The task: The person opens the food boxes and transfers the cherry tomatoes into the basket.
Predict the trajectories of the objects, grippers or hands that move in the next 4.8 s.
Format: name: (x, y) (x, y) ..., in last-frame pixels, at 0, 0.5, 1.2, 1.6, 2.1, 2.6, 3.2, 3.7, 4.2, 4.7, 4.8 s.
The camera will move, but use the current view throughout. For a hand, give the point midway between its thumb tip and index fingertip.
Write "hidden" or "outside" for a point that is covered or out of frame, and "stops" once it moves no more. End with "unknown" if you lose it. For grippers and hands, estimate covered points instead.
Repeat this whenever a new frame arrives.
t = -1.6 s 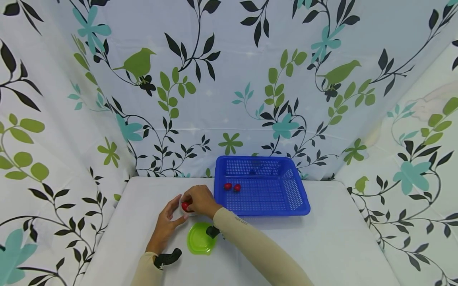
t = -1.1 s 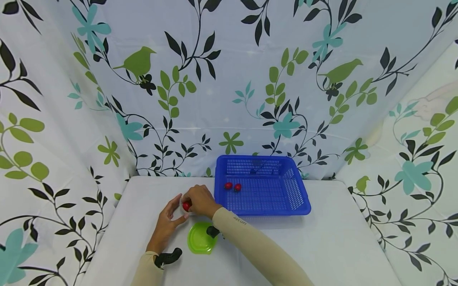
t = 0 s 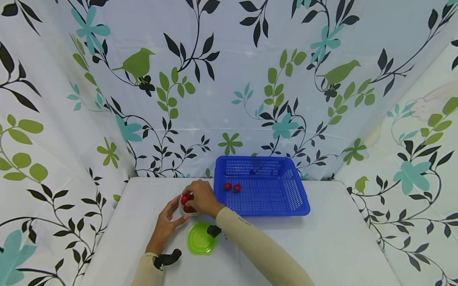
red cherry tomato: (185, 199) (189, 195) (196, 190) (201, 186) (210, 182) (219, 179) (229, 178) (236, 178) (241, 180) stops
right hand: (180, 198) (185, 193) (192, 188) (197, 186) (208, 181) (217, 178) (226, 177) (233, 178) (237, 181) stops

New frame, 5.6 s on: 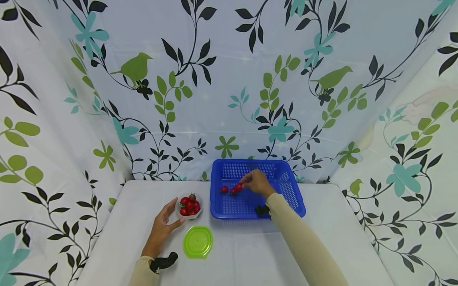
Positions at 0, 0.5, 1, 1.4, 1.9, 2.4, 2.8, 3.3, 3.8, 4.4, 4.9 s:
right hand: (238, 185) (239, 186) (239, 189) (239, 191) (242, 191) (240, 187) (230, 183) (217, 182) (205, 187) (195, 190) (190, 192)

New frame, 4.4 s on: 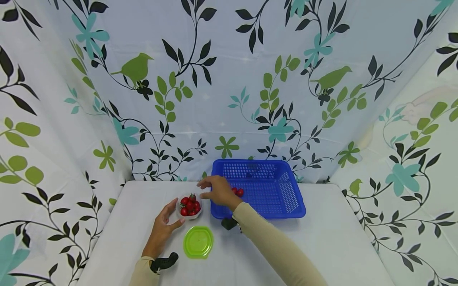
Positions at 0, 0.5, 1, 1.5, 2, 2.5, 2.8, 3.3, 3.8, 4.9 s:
red cherry tomato with stem: (192, 199) (192, 199) (192, 199) (192, 199) (192, 199) (192, 200) (191, 199) (190, 197) (190, 192) (201, 184)
right hand: (195, 191) (190, 192) (188, 195) (186, 196) (187, 197) (186, 198) (185, 197) (184, 193) (187, 189) (199, 181)

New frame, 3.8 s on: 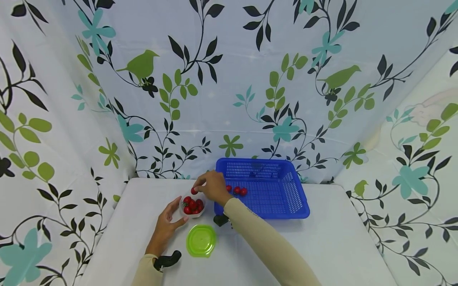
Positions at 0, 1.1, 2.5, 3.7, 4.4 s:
red cherry tomato with stem: (194, 191) (205, 183) (227, 179) (242, 182) (247, 186)
right hand: (190, 187) (203, 179) (226, 174) (242, 178) (247, 182)

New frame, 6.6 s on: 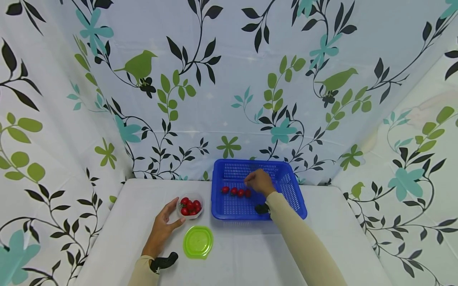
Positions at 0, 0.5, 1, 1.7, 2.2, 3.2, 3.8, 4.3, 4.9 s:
right hand: (242, 183) (232, 177) (222, 177) (204, 184) (191, 191) (185, 201) stops

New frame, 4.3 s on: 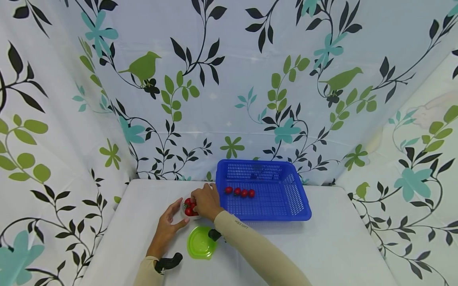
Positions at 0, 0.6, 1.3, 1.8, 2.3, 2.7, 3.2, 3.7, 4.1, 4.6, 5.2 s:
red cherry tomato: (194, 205) (194, 203) (194, 200) (195, 196) (200, 191) (209, 188) (219, 184) (227, 183) (230, 186) (231, 188) (231, 192)
right hand: (189, 205) (189, 202) (189, 199) (190, 194) (196, 188) (204, 186) (215, 182) (223, 182) (227, 184) (228, 188) (228, 191)

